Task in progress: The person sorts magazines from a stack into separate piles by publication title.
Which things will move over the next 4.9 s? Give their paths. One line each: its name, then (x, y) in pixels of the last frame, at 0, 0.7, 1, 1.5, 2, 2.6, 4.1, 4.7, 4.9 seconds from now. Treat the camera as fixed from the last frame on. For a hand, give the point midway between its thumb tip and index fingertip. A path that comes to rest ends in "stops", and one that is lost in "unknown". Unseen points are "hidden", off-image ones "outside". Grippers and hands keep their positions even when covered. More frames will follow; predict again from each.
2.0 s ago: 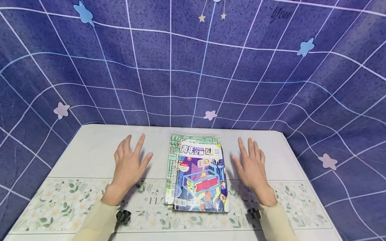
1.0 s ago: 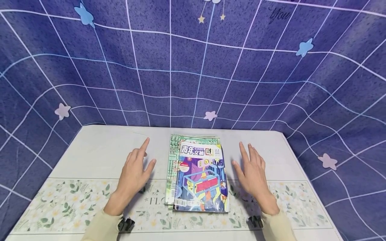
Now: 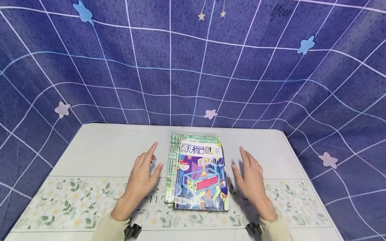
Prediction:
left hand: (154, 154) (160, 157) (163, 159) (168, 162) (170, 164) (171, 165) (177, 170) (181, 177) (181, 178)
right hand: (233, 156) (229, 160) (225, 163) (222, 166) (221, 168) (219, 169) (220, 169) (218, 171) (218, 172)

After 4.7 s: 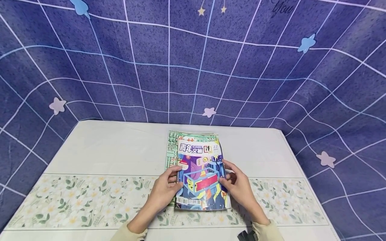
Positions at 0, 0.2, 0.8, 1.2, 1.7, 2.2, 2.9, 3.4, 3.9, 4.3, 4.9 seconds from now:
purple illustrated magazine: (201, 175) (201, 175) (201, 175) (202, 174) (203, 173) (206, 173) (216, 170) (222, 170) (229, 168) (234, 168) (238, 167)
left hand: (179, 176) (179, 177) (179, 178) (180, 177) (180, 177) (185, 176) (193, 174) (200, 173) (206, 172) (211, 171) (216, 171)
right hand: (216, 170) (216, 171) (216, 172) (217, 171) (218, 171) (222, 170) (230, 168) (237, 166) (243, 166) (248, 165) (253, 164)

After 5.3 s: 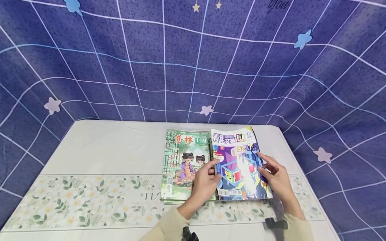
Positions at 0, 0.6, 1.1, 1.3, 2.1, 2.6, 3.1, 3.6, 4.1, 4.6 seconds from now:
purple illustrated magazine: (239, 164) (244, 163) (247, 162) stops
left hand: (217, 169) (221, 167) (224, 167) (226, 166) (231, 170) (237, 168) (235, 164) (236, 165) unknown
right hand: (254, 161) (259, 160) (262, 159) (263, 159) stops

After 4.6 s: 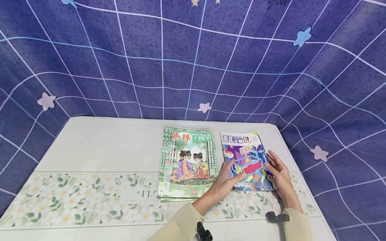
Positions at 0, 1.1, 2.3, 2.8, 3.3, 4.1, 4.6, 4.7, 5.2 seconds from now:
left hand: (235, 165) (230, 160) (218, 160) (209, 161) (200, 160) (179, 158) (169, 157) (166, 157) (157, 156)
right hand: (263, 156) (264, 157) (251, 158) (247, 158) (244, 159) (237, 160) (231, 161) (230, 161) (224, 162)

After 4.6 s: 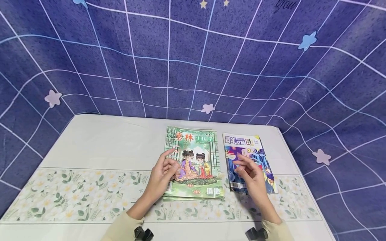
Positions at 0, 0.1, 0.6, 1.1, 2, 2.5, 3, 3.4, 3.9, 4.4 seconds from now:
left hand: (172, 156) (170, 156) (161, 155) (157, 156) (158, 160) (161, 162) (164, 162) (167, 161) (170, 165) (170, 167)
right hand: (234, 162) (233, 162) (227, 162) (223, 163) (218, 166) (218, 166) (218, 165) (217, 165) (213, 167) (213, 168)

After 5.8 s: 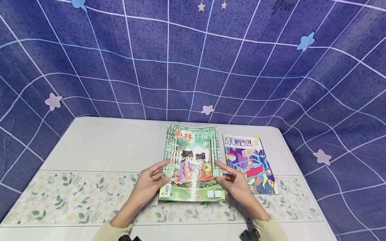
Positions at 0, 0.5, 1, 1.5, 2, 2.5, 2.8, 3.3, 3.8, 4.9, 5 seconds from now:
green magazine with two cartoon girls: (192, 162) (189, 161) (185, 160) (179, 160) (172, 160) (167, 158) (162, 158) (154, 158) (147, 158) (134, 159) (133, 159)
left hand: (165, 169) (161, 168) (156, 168) (150, 168) (142, 167) (135, 166) (129, 165) (120, 164) (113, 163) (99, 164) (97, 164)
right hand: (213, 170) (209, 170) (205, 170) (198, 170) (192, 169) (186, 168) (181, 167) (173, 168) (166, 168) (151, 167) (150, 167)

